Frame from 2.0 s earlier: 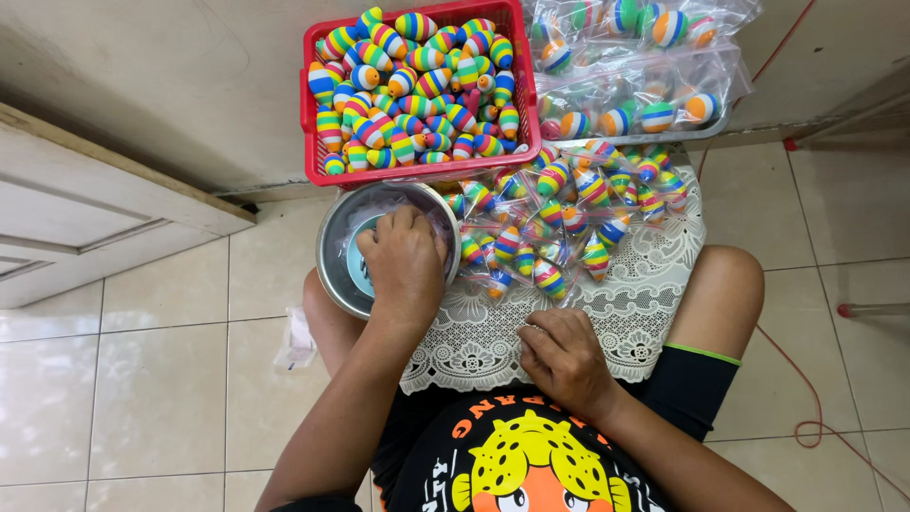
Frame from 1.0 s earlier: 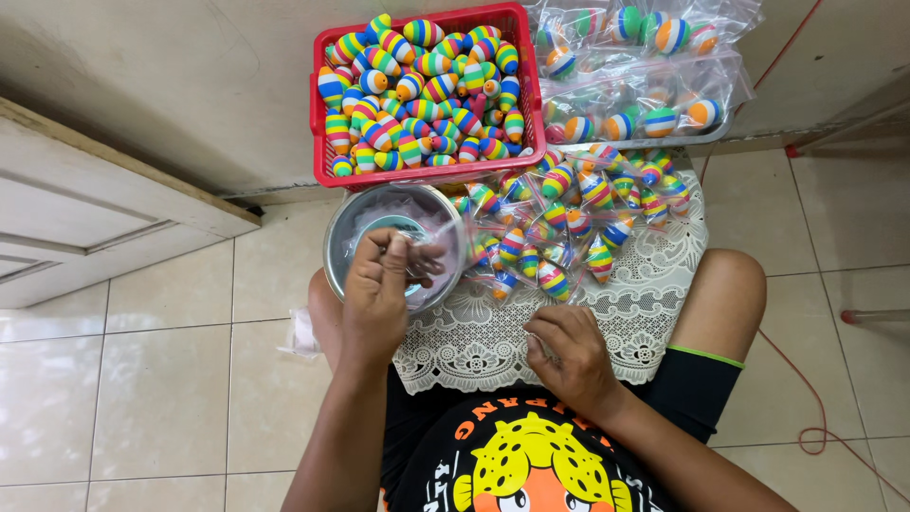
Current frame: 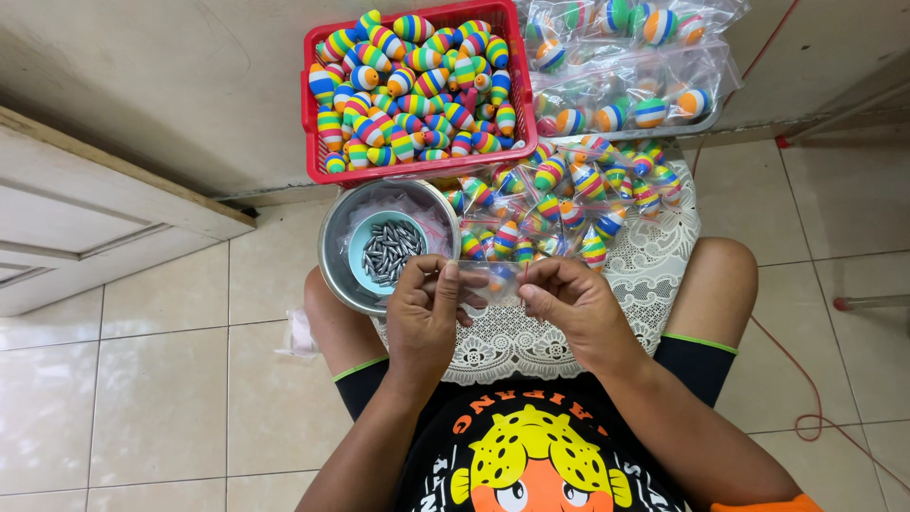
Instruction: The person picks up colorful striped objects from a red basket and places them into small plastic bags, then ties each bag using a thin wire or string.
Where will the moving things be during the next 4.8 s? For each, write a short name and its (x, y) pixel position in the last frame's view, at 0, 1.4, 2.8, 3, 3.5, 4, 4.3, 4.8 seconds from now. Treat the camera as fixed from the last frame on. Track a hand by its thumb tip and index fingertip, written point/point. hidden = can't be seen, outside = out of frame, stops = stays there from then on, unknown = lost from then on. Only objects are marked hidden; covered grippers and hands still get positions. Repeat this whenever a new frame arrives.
small clear zip bag: (491, 282) (505, 297) (504, 293) (505, 291) (497, 285) (499, 286) stops
left hand: (446, 265)/(455, 270) (527, 313)/(520, 279) (524, 309)/(512, 264) (520, 307)/(512, 265) (510, 300)/(500, 259) (513, 302)/(509, 258) (519, 306)/(515, 264) (522, 305)/(515, 262)
right hand: (522, 289)/(519, 279) (526, 320)/(529, 292) (510, 309)/(505, 277) (509, 311)/(503, 277) (503, 315)/(507, 280) (507, 315)/(505, 298) (518, 310)/(513, 294) (512, 292)/(512, 293)

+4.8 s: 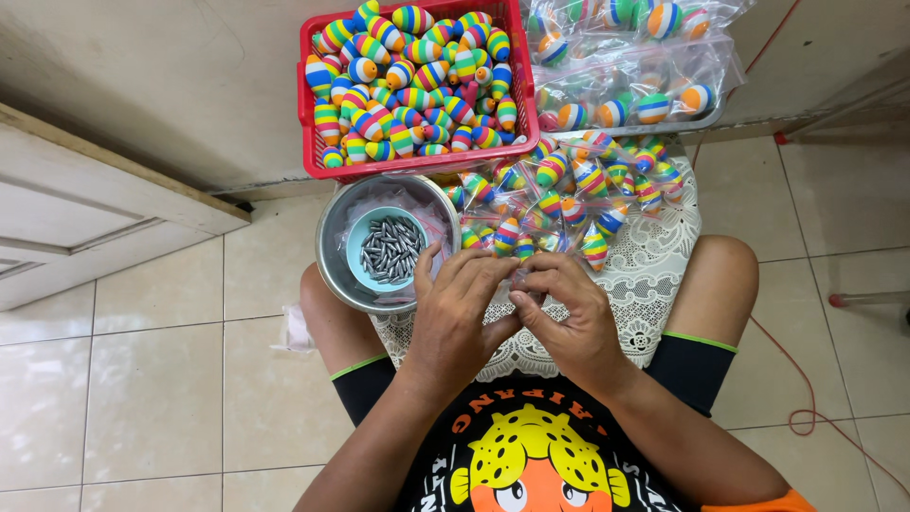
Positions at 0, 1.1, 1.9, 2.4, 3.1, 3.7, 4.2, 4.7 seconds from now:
small clear zip bag: (506, 287) (485, 304) (476, 296) (457, 271) (499, 230) (513, 242) (514, 248) (506, 244)
rainbow striped fishing float: (334, 36) (334, 36) (366, 20) (390, 8) (552, 224) (530, 240) (508, 250) (497, 246)
small green striped fishing float: hidden (463, 31) (325, 46) stops
left hand: (525, 303)/(518, 260) (515, 315)/(500, 278) (500, 318)/(488, 267) (487, 292)/(468, 238) (521, 257)/(503, 191) (541, 262)/(533, 204) (541, 262)/(500, 178) (534, 265)/(510, 216)
right hand: (515, 291)/(514, 291) (476, 36)/(479, 25) (340, 42)/(333, 26) (390, 27)/outside (566, 240)/(582, 202) (544, 262)/(556, 229) (543, 251)/(539, 250) (547, 256)/(537, 255)

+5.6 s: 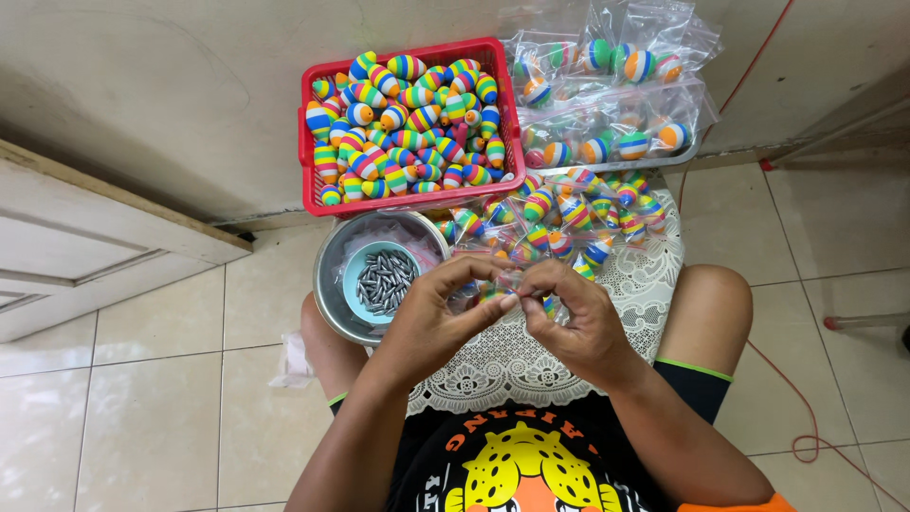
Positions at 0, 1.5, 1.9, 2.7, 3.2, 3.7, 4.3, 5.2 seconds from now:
small clear zip bag: (493, 289) (504, 301) (496, 304) (491, 306) (515, 330) (630, 280) (614, 263) (614, 263)
rainbow striped fishing float: (491, 294) (505, 313) (498, 315) (485, 312) (514, 338) (628, 283) (614, 265) (614, 265)
left hand: (515, 302)/(512, 280) (513, 286)/(517, 286) (510, 293)/(510, 296) (475, 289)/(477, 295) (515, 317)/(516, 321) (504, 317)/(500, 302) (510, 327)/(507, 308) (409, 290)/(408, 281)
right hand: (522, 298)/(517, 293) (515, 294)/(514, 291) (512, 298)/(510, 299) (502, 325)/(505, 333) (516, 336)/(512, 325) (641, 267)/(633, 261) (625, 300)/(624, 300) (623, 290)/(626, 278)

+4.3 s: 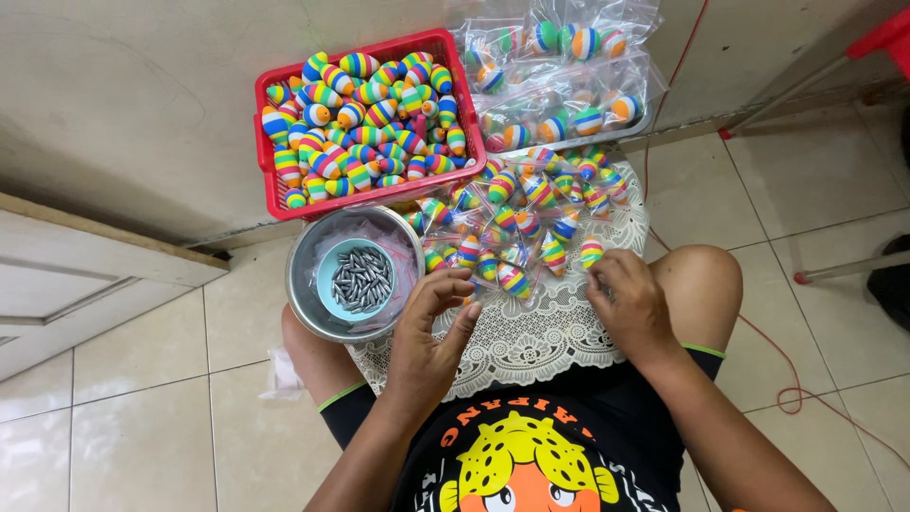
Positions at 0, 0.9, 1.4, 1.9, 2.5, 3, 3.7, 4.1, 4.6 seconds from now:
small clear zip bag: hidden hidden hidden hidden hidden (349, 235) (413, 283) (427, 274) (437, 295)
left hand: (477, 305)/(473, 288) (372, 279)/(372, 272) (385, 278)/(380, 274) (401, 263)/(394, 258) (386, 238)/(379, 242) (354, 241)/(337, 229) (425, 286)/(419, 239) (430, 302)/(403, 237) (464, 306)/(451, 269)
right hand: (593, 271)/(592, 272) (589, 262)/(591, 251) (538, 285)/(536, 275) (527, 294)/(525, 285) (530, 293)/(527, 286) (530, 291)/(526, 284) (438, 284)/(424, 280) (455, 280)/(450, 284) (442, 288)/(470, 305)

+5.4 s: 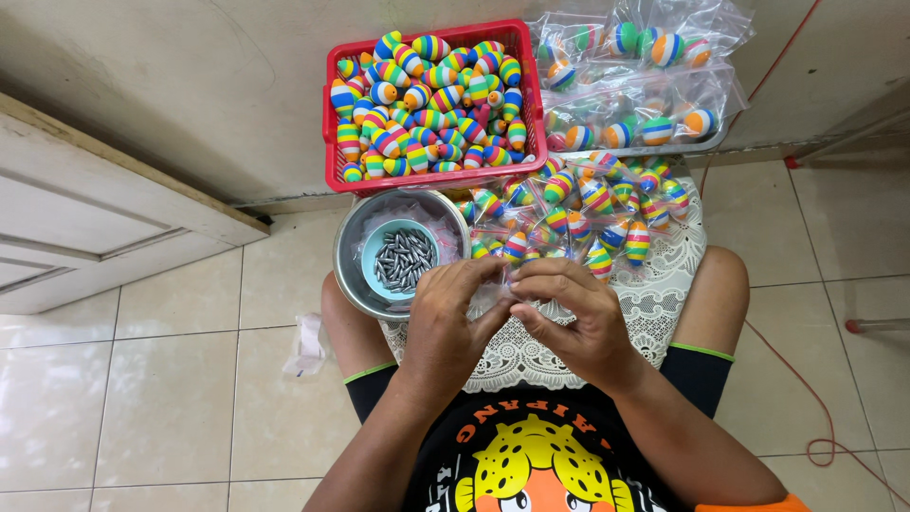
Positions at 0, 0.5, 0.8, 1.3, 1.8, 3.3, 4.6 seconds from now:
small clear zip bag: (493, 292) (501, 289) (503, 296) (492, 288) (493, 286) (481, 286) (447, 258)
left hand: (516, 300)/(508, 264) (525, 307)/(514, 258) (524, 309)/(516, 266) (513, 305)/(502, 261) (514, 301)/(505, 254) (498, 298)/(486, 258) (471, 274)/(452, 232)
right hand: (510, 306)/(507, 289) (506, 299)/(507, 276) (503, 301)/(507, 279) (513, 305)/(510, 297) (519, 303)/(506, 296) (520, 289)/(514, 258) (515, 86)/(500, 46)

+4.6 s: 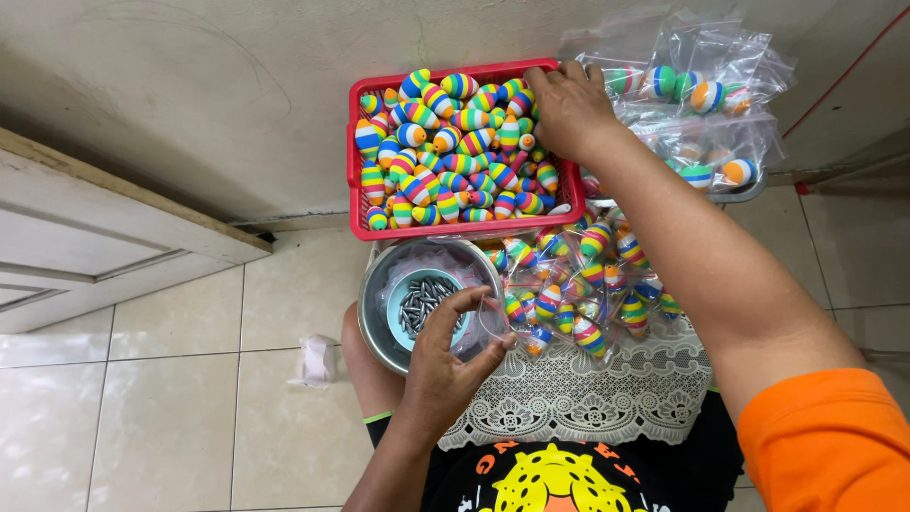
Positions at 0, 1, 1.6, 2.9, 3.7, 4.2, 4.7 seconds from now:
small clear zip bag: (485, 321) (484, 319) (505, 326) (514, 339) (511, 332) stops
rainbow striped fishing float: hidden (573, 149) (550, 304) (533, 321) (511, 334) (502, 331) (497, 331)
left hand: (511, 341)/(489, 293) (503, 340)/(476, 286) (526, 344)/(500, 291) (540, 346)/(529, 297) (545, 349)/(463, 265) (534, 350)/(480, 275) (539, 351)/(496, 282)
right hand: (543, 124)/(528, 82) (571, 178)/(565, 121) (549, 330)/(583, 283) (526, 347)/(554, 297) (551, 327)/(544, 332) (547, 345)/(536, 329) (545, 347)/(532, 346)

